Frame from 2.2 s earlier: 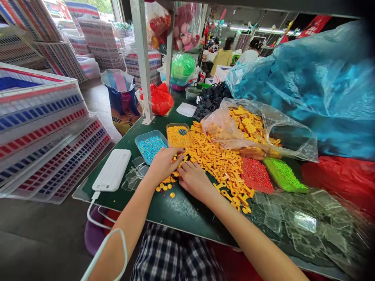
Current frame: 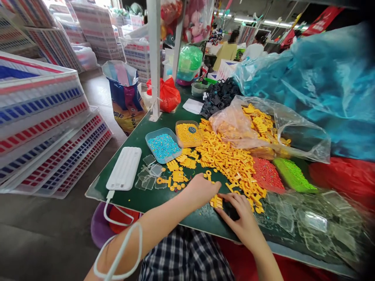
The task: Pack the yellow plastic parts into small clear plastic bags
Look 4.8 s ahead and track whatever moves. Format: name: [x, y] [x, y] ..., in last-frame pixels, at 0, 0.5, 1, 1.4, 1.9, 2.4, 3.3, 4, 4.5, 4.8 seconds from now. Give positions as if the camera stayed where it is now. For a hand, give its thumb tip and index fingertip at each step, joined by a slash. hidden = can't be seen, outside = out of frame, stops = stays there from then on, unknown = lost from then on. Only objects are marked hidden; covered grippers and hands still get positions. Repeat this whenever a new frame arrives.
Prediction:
left hand: [214, 192]/[213, 190] [215, 190]/[216, 178] [200, 152]/[196, 148] [168, 144]/[167, 144] [171, 143]/[169, 143] [175, 147]/[171, 146] [224, 196]/[221, 194] [226, 192]/[222, 196] [216, 171]/[214, 172] [173, 143]/[171, 144]
right hand: [217, 207]/[217, 196] [217, 209]/[219, 200] [221, 207]/[218, 195] [224, 207]/[221, 197] [223, 207]/[220, 197] [226, 206]/[221, 198] [221, 204]/[221, 195] [220, 205]/[221, 196] stops

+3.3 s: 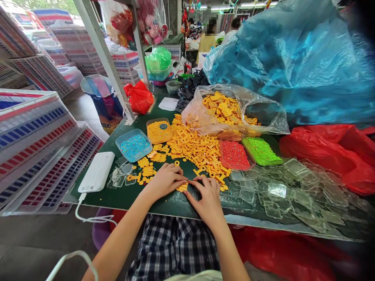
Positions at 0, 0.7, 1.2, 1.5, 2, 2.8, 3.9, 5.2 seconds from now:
left hand: [187, 182]/[188, 181] [187, 178]/[186, 182] [173, 160]/[175, 162] [139, 143]/[138, 144] [147, 144]/[145, 142] [184, 180]/[184, 182] [161, 133]/[160, 134] [185, 181]/[186, 183]

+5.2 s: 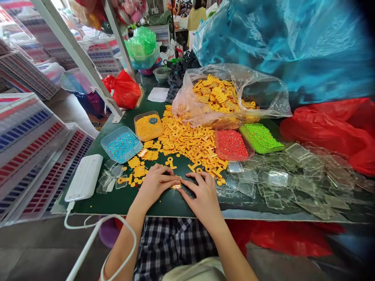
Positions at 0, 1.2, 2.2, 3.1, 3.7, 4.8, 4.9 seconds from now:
left hand: [179, 179]/[180, 180] [175, 120]/[172, 122] [237, 145]/[230, 144] [161, 176]/[161, 176] [176, 186]/[176, 186] [177, 184]/[179, 183] [178, 185]/[180, 182]
right hand: [179, 187]/[178, 181] [182, 183]/[181, 179] [187, 184]/[185, 182] [276, 136]/[275, 134] [267, 142]/[270, 143] [182, 189]/[179, 191] [182, 190]/[179, 191]

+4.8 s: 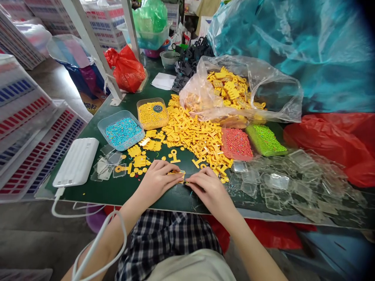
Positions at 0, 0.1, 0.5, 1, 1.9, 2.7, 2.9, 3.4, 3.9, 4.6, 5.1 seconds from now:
left hand: [183, 178]/[183, 177] [183, 179]/[184, 176] [177, 171]/[181, 170] [177, 173]/[181, 171] [179, 185]/[175, 185] [182, 177]/[179, 178] [184, 181]/[181, 180] [177, 171]/[176, 173] [236, 160]/[230, 163] [265, 164]/[262, 159] [256, 156]/[249, 161]
right hand: [187, 184]/[184, 185] [186, 185]/[183, 185] [181, 183]/[180, 186] [178, 181]/[178, 186] [188, 188]/[186, 189] [187, 195]/[184, 197] [186, 195]/[185, 199] [181, 192]/[183, 198] [294, 122]/[290, 124] [290, 146]/[281, 148] [265, 170]/[246, 169]

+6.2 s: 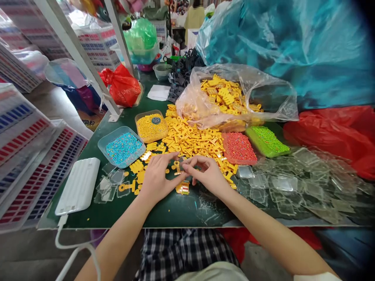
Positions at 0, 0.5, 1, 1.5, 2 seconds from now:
small clear plastic cover: [181, 166] [185, 181] [183, 186] stops
left hand: [186, 170]/[180, 156] [184, 189]/[187, 176] [184, 192]/[187, 183] stops
right hand: [182, 166]/[190, 172] [190, 172]/[188, 171] [189, 193]/[191, 185] stops

